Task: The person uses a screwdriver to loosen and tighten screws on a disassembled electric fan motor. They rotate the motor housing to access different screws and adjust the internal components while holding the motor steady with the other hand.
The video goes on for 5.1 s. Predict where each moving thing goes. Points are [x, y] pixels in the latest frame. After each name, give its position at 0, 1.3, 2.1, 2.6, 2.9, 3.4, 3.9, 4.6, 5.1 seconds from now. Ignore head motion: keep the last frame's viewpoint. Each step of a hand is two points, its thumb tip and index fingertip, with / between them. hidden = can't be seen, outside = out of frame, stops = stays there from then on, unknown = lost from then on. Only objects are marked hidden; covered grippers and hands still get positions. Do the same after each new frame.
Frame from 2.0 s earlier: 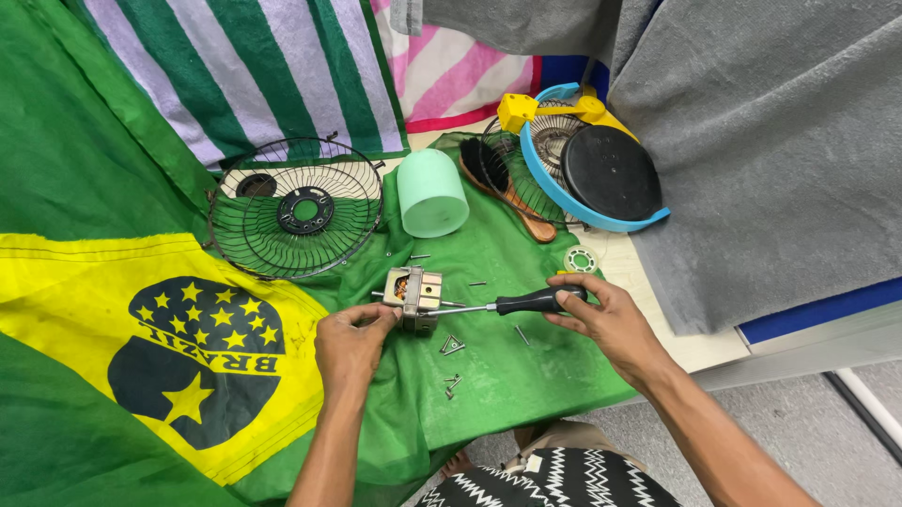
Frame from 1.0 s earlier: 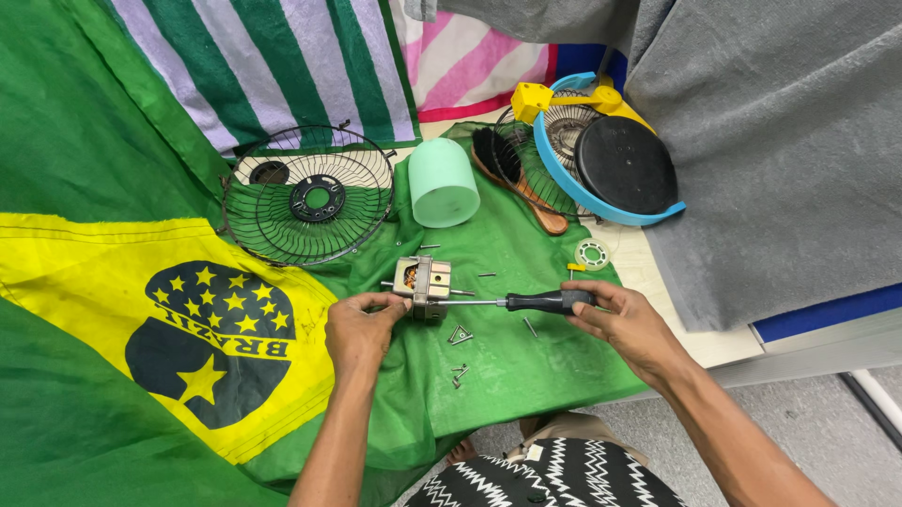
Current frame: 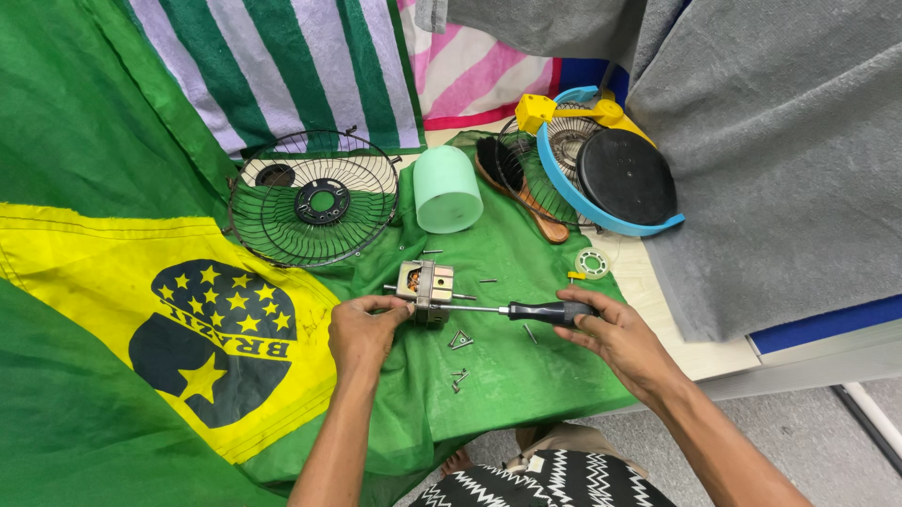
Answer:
right hand: [577, 316]/[559, 297] [573, 306]/[565, 320] [574, 310]/[557, 310] [577, 299]/[573, 308] [573, 292]/[567, 295] [578, 291]/[570, 320] [581, 308]/[576, 301] [577, 299]/[574, 290] [581, 300]/[575, 297]

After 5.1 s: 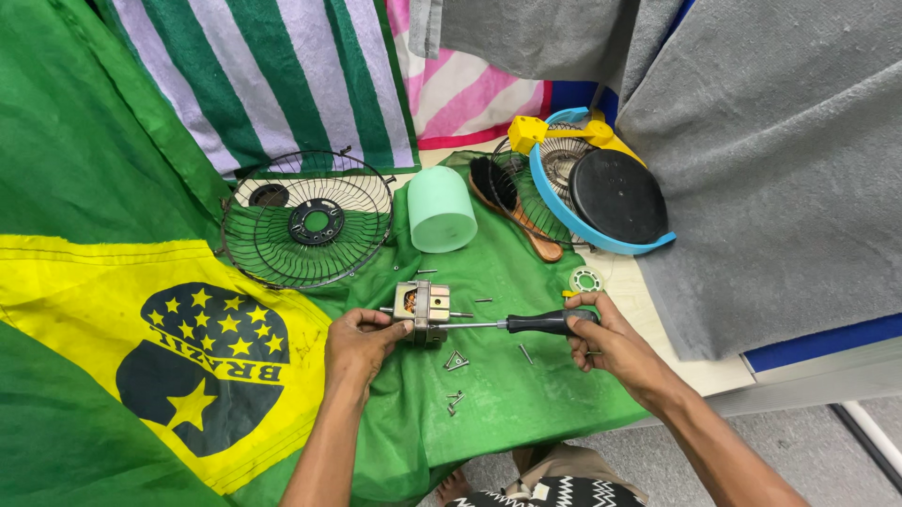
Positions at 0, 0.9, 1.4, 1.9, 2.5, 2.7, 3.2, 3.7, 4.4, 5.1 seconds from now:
black-handled screwdriver: [524, 324] [524, 328] [523, 348] [527, 342] [524, 339] [527, 336] [522, 332] [525, 340] stops
left hand: [407, 327]/[389, 322] [405, 327]/[390, 318] [408, 327]/[391, 316] [413, 327]/[395, 313] [406, 323]/[393, 301] stops
right hand: [576, 320]/[569, 317] [559, 335]/[560, 312] [553, 360]/[558, 362] [566, 337]/[564, 351] [571, 340]/[568, 356] [571, 324]/[564, 343] [573, 312]/[573, 358] [576, 332]/[570, 348] [568, 357]/[568, 356] [570, 336]/[579, 359]

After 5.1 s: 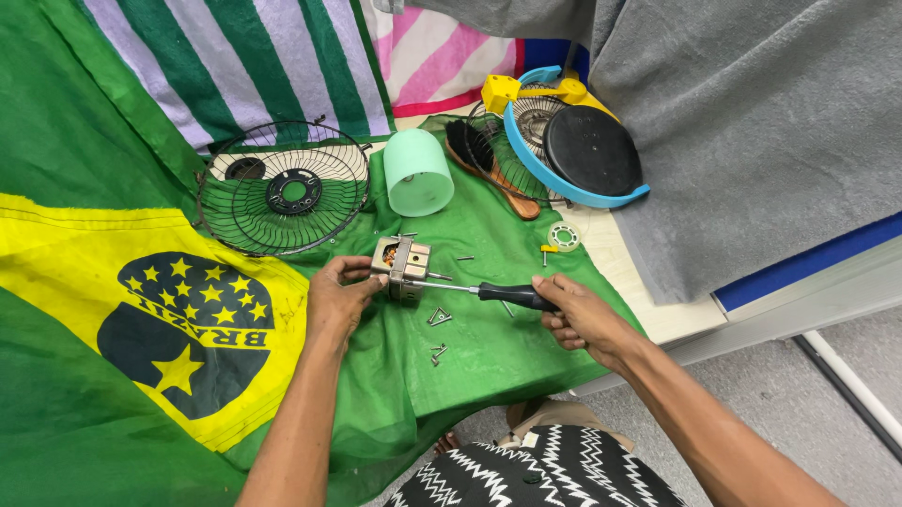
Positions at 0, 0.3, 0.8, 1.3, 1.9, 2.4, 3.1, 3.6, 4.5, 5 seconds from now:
black-handled screwdriver: [496, 293] [492, 294] [493, 292] [489, 285] [490, 285] [494, 276] [526, 269] [523, 227] [470, 232] [477, 226]
left hand: [384, 280]/[372, 262] [383, 282]/[370, 263] [383, 279]/[374, 266] [381, 282]/[371, 270] [380, 289]/[372, 275] [387, 290]/[377, 277] [400, 290]/[377, 273] [423, 300]/[374, 258] [392, 289]/[371, 269] [368, 238]/[367, 235]
right hand: [537, 280]/[547, 303] [523, 299]/[525, 304] [529, 285]/[530, 300] [517, 287]/[512, 291] [518, 279]/[517, 290] [521, 269]/[521, 280] [551, 276]/[553, 281] [517, 252]/[508, 253] [478, 262]/[477, 253] [473, 259]/[479, 253]

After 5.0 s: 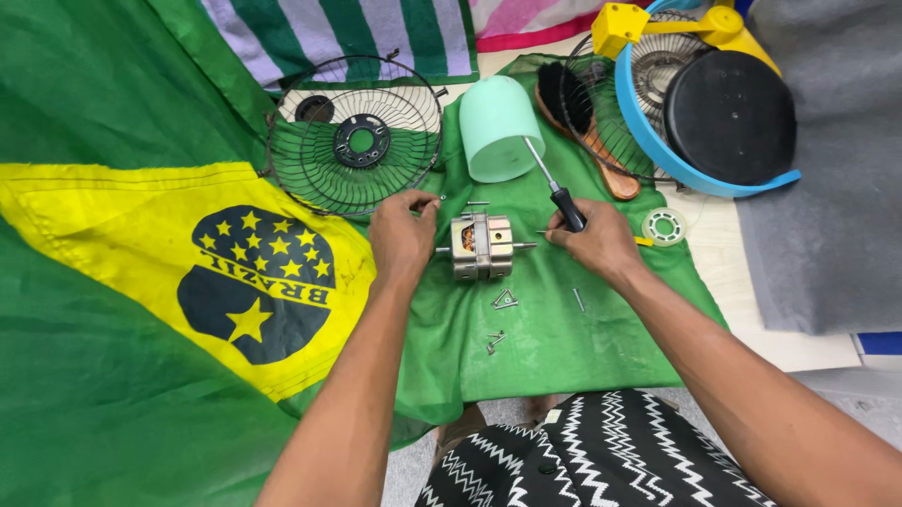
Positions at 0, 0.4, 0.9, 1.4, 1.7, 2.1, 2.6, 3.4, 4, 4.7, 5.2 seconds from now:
black-handled screwdriver: [561, 199] [583, 200] [581, 211] [592, 217] [584, 207] [553, 215] [559, 214] [565, 191] [583, 193] [560, 213] [599, 184]
metal fan motor: [482, 246] [482, 246] [482, 246] [482, 246] [482, 246] [488, 243] [493, 261] [500, 242] [501, 236] stops
long silver bolt: [544, 231] [555, 233] [551, 243] [562, 251] [547, 237] hidden hidden hidden hidden hidden hidden
left hand: [433, 203]/[432, 199] [439, 203]/[433, 193] [442, 202]/[438, 188] [432, 186]/[424, 185] [432, 204]/[425, 208] [450, 240]/[450, 243] [459, 241]/[454, 247] [463, 225]/[460, 229] [474, 240]/[470, 239] [497, 254]/[490, 245] [486, 250]/[478, 236]
right hand: [550, 237]/[558, 230] [561, 240]/[568, 232] [559, 252]/[565, 243] [569, 259]/[574, 251] [557, 241]/[557, 240] [535, 253]/[536, 254] [542, 256]/[542, 253] [549, 231]/[551, 231] [572, 232]/[571, 229] [547, 252]/[555, 241] [563, 226]/[567, 214]

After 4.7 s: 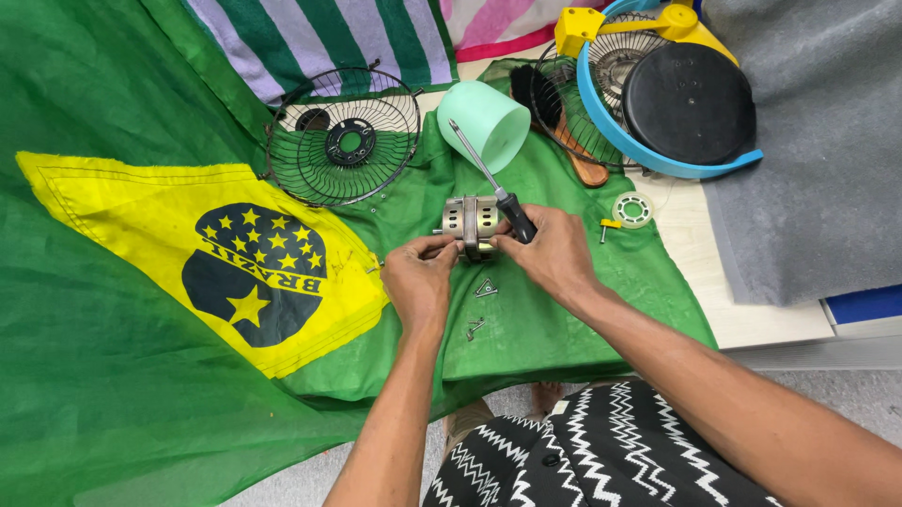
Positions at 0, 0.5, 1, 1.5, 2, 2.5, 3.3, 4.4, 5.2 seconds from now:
black-handled screwdriver: [506, 203] [543, 176] [549, 169] [590, 173] [597, 183] [526, 165] [512, 190] [485, 210] [492, 207]
long silver bolt: hidden hidden [511, 203] hidden hidden hidden [491, 225] hidden hidden
long silver bolt: [455, 203] [455, 203] [455, 203] [455, 203] [447, 198] [437, 171] [368, 267] stops
left hand: [455, 244]/[450, 237] [446, 241]/[440, 230] [428, 228]/[425, 227] [447, 187]/[443, 183] [436, 195]/[439, 187] [430, 180]/[428, 177] [431, 234]/[428, 228] [453, 244]/[444, 239] [456, 245]/[450, 239]
right hand: [497, 239]/[505, 229] [514, 216]/[518, 206] [520, 202]/[526, 196] [556, 204]/[565, 197] [560, 212]/[567, 208] [497, 202]/[501, 196] [505, 228]/[508, 222] [490, 242]/[499, 228] [490, 240]/[495, 226]

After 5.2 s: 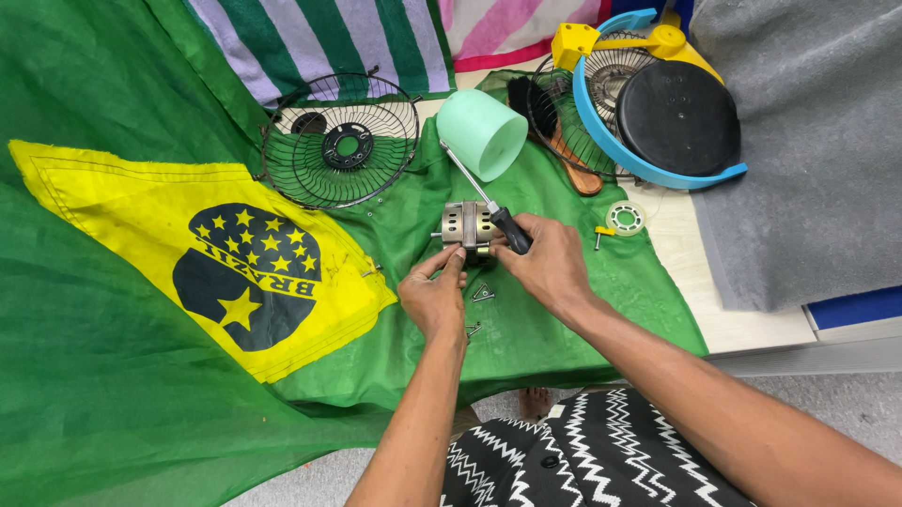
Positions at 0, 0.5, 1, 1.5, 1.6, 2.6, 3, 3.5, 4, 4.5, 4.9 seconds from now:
black-handled screwdriver: [499, 215] [491, 224] [488, 229] [510, 229] [511, 229] [505, 231] [505, 230] [505, 230] [506, 230] [503, 232] [491, 239]
left hand: [460, 253]/[454, 247] [453, 252]/[451, 249] [443, 249]/[443, 251] stops
right hand: [496, 248]/[501, 235] [494, 252]/[496, 238] [490, 263]/[491, 247] [493, 264]/[488, 241] [496, 265]/[492, 242] [490, 266]/[486, 243] [491, 266]/[487, 243] [492, 266]/[487, 244] [490, 266]/[487, 244] [489, 267]/[484, 245] [488, 275]/[483, 244]

